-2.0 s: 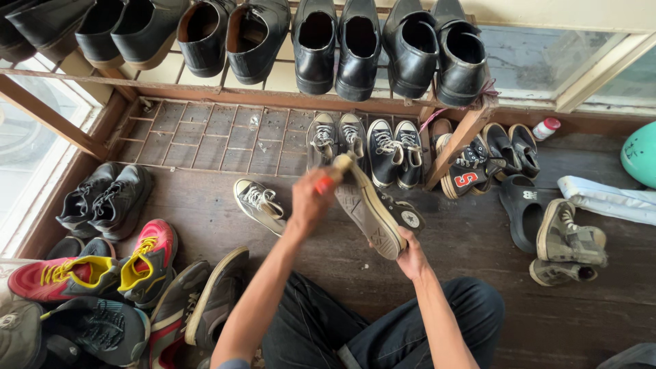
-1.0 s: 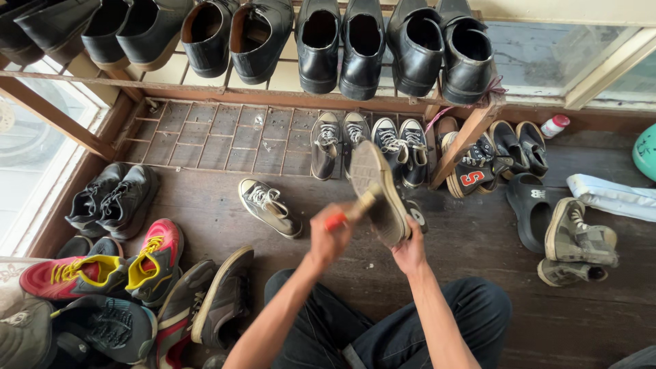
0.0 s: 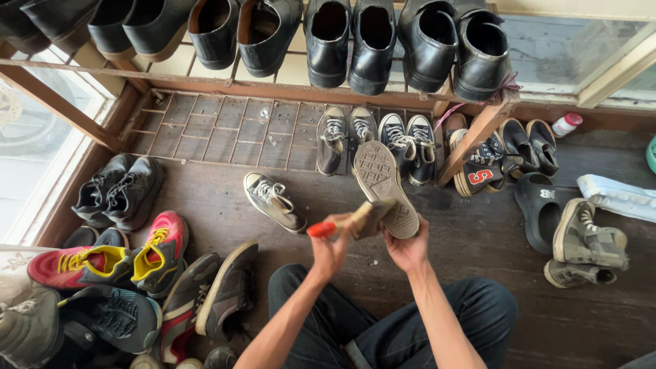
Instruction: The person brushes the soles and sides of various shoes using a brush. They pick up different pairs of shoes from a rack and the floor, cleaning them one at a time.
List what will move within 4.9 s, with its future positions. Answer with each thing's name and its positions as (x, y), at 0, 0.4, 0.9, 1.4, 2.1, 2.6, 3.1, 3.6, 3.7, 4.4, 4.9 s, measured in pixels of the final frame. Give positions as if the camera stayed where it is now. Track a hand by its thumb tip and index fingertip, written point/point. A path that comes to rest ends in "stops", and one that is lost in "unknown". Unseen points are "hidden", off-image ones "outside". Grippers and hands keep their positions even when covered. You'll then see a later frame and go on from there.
paintbrush with red-tipped wooden handle: (356, 219) (341, 195) (363, 210) (373, 223) (322, 234) (321, 227) (323, 231) (321, 229) (319, 226) (401, 223) (337, 152)
dark canvas high-top sneaker: (385, 191) (380, 195) (399, 200) (392, 208) (367, 217) (355, 220) (352, 232) (346, 233) (345, 229) (368, 200) (367, 214)
left hand: (351, 223)/(352, 217) (338, 202)/(335, 193) (363, 211)/(364, 205) (366, 228)/(363, 226) (322, 228)/(323, 229) (321, 227)/(318, 222) (324, 229)/(319, 236) (321, 228)/(319, 232) (319, 225)/(317, 227) (393, 228)/(401, 220) (336, 166)/(336, 148)
right hand: (418, 211)/(391, 206) (411, 217)/(381, 215) (387, 228)/(397, 216) (377, 237)/(387, 226) (371, 247)/(386, 229) (369, 255)/(383, 224) (371, 253)/(383, 233) (359, 245)/(370, 236) (356, 246)/(367, 236) (396, 227)/(396, 219) (394, 226)/(389, 218)

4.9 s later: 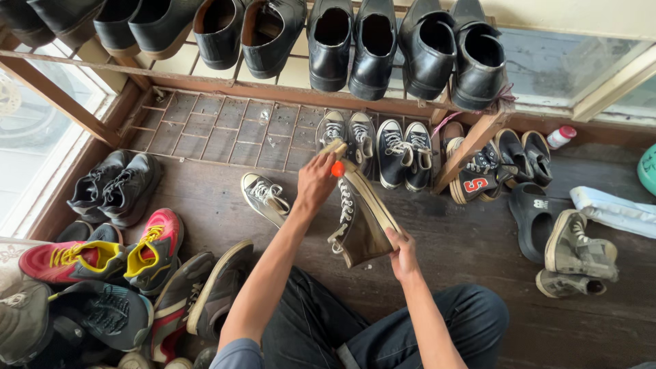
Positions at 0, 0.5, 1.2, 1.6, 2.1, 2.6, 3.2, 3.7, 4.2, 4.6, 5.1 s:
paintbrush with red-tipped wooden handle: (335, 155) (384, 217) (384, 197) (341, 179) (377, 199) (346, 193) (372, 220) (360, 213) (351, 193) (343, 193) (362, 201)
dark canvas high-top sneaker: (364, 217) (360, 209) (389, 220) (379, 216) (386, 223) (378, 219) (393, 221) (386, 222) (379, 216) stops
left hand: (334, 168)/(335, 150) (384, 209)/(383, 210) (390, 192)/(385, 191) (343, 176)/(338, 178) (374, 185)/(373, 191) (350, 190)/(343, 192) (371, 229)/(368, 217) (357, 222)/(355, 214) (351, 194)/(350, 191) (334, 184)/(337, 188) (359, 203)/(361, 198)
right hand: (391, 229)/(386, 222) (397, 224)/(398, 219) (381, 226)/(401, 205) (384, 241)/(403, 213) (382, 241)/(399, 224) (382, 241)/(401, 213) (388, 218)/(406, 204) (399, 212)/(406, 208) (403, 210)/(409, 207) (405, 210)/(407, 208) (395, 209)/(406, 201)

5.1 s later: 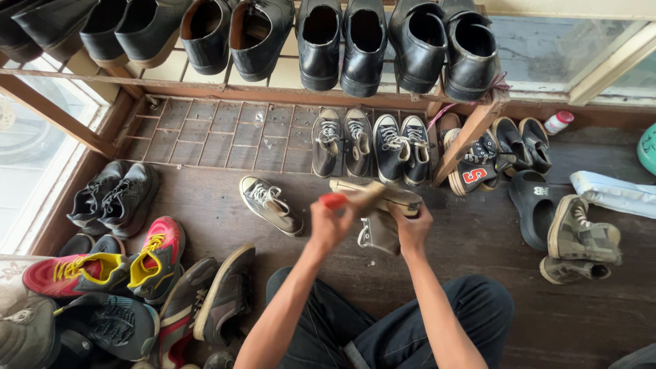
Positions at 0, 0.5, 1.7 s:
paintbrush with red-tipped wooden handle: (358, 199) (379, 222) (345, 204)
left hand: (355, 200)/(357, 195) (377, 235)/(369, 230) (342, 193)/(338, 195)
right hand: (392, 205)/(403, 197) (384, 214)/(398, 199) (362, 241)/(365, 206)

